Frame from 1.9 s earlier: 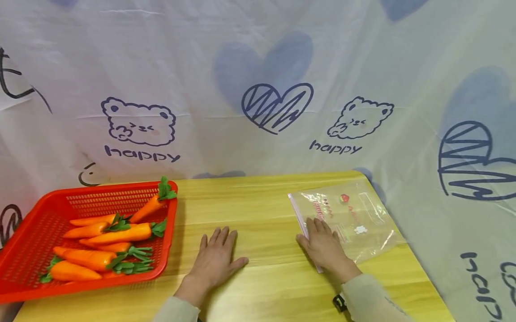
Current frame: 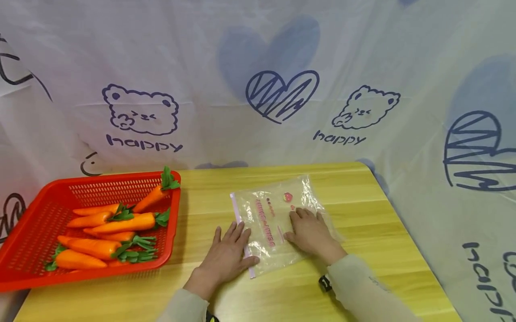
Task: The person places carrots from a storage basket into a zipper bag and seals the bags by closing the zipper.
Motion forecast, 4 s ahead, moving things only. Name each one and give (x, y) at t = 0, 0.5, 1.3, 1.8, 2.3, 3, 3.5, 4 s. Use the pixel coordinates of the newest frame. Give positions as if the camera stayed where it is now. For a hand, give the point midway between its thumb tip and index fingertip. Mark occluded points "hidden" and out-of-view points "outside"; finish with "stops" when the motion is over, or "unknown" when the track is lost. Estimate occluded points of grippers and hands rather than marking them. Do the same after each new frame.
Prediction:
clear zipper bag: (284, 224) (284, 223) (288, 218) (275, 209) (264, 182) (263, 220) (258, 219) (250, 221)
left hand: (252, 238) (231, 236) (229, 229) (247, 188) (221, 176) (249, 186) (230, 199) (224, 203)
right hand: (284, 220) (242, 223) (255, 218) (259, 188) (295, 169) (293, 190) (297, 194) (289, 197)

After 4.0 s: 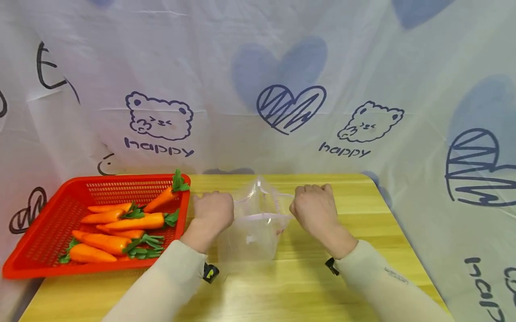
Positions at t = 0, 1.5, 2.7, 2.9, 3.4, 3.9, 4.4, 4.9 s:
clear zipper bag: (256, 224) (265, 221) (255, 214) (254, 213) (259, 209) (255, 209) stops
left hand: (231, 207) (221, 199) (221, 189) (206, 182) (148, 206) (151, 218) (152, 218) (153, 212)
right hand: (295, 203) (306, 193) (281, 191) (281, 192) (282, 193) (279, 193) stops

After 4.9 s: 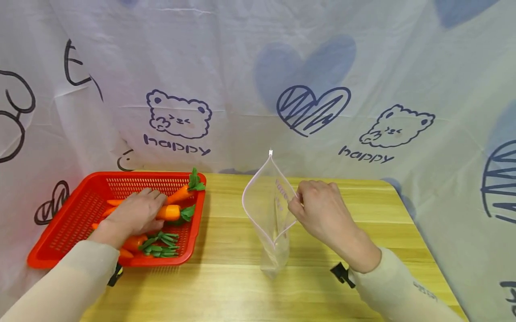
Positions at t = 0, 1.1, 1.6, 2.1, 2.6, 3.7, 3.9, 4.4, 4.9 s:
clear zipper bag: (270, 216) (274, 216) (273, 217) (271, 224) (273, 231) (270, 224) (272, 221) (266, 218) (267, 217)
orange carrot with green leaves: (160, 213) (189, 196) (225, 190) (249, 211) (263, 222) (282, 247) (286, 246) (283, 237) (284, 233)
left hand: (169, 210) (187, 196) (218, 196) (256, 196) (263, 196) (239, 191) (241, 192) (229, 190) (229, 190)
right hand: (297, 200) (299, 202) (295, 200) (288, 199) (288, 198) (297, 205) (299, 202) (285, 200) (290, 199)

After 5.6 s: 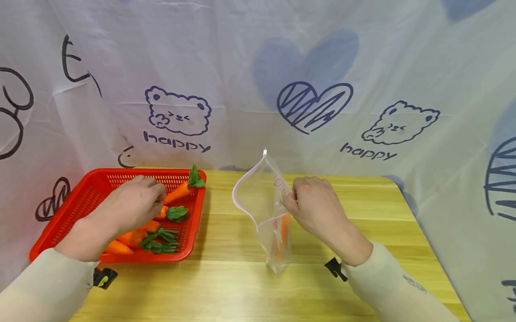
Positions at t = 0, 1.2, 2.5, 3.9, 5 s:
clear zipper bag: (266, 213) (266, 214) (264, 217) (269, 217) (267, 229)
orange carrot with green leaves: (131, 237) (138, 222) (155, 203) (218, 191) (264, 221)
left hand: (164, 202) (144, 222) (159, 204) (209, 196) (258, 205)

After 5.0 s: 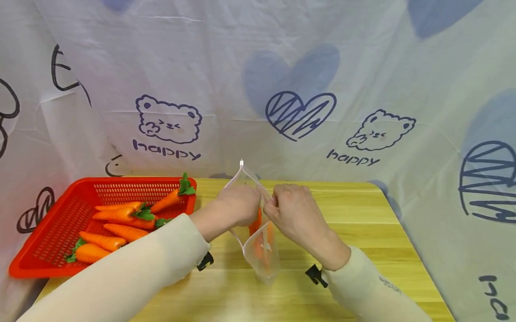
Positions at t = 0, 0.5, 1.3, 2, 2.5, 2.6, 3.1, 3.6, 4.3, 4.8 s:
clear zipper bag: (257, 233) (257, 222) (261, 219) (260, 217) stops
orange carrot with green leaves: (255, 224) (267, 236) stops
orange carrot with green leaves: (116, 215) (116, 215) (116, 215) (116, 215) (116, 215) (116, 215) (122, 212) (133, 212) (141, 220) (144, 219)
left hand: (248, 210) (218, 202) (226, 191) (165, 185) (125, 202) (123, 203) (122, 206) (134, 209) (137, 219) (142, 222)
right hand: (274, 205) (291, 200) (293, 200) (293, 202) (294, 204) (294, 204) (293, 205) (295, 205) (291, 205) (290, 205)

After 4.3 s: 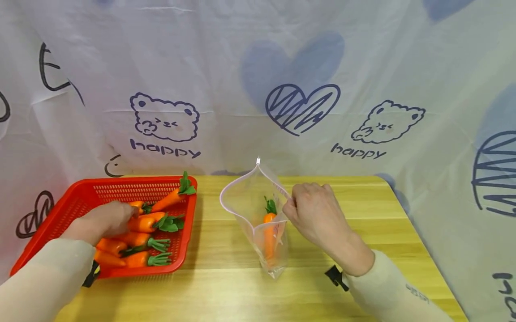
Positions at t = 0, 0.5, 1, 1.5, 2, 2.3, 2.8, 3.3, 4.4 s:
clear zipper bag: (259, 218) (258, 219) (259, 219) (259, 218) (260, 220) (260, 220) (258, 223) (259, 230) (263, 220)
orange carrot with green leaves: (139, 224) (142, 222) (141, 211) (157, 202) (168, 195) (193, 196) (230, 209) (237, 227) (266, 233)
left hand: (138, 220) (143, 222) (142, 212) (154, 205) (165, 196) (188, 198) (222, 209) (242, 220) (220, 203)
right hand: (294, 205) (292, 205) (294, 206) (295, 206) (295, 206) (291, 205) (285, 205) (280, 206) (299, 197)

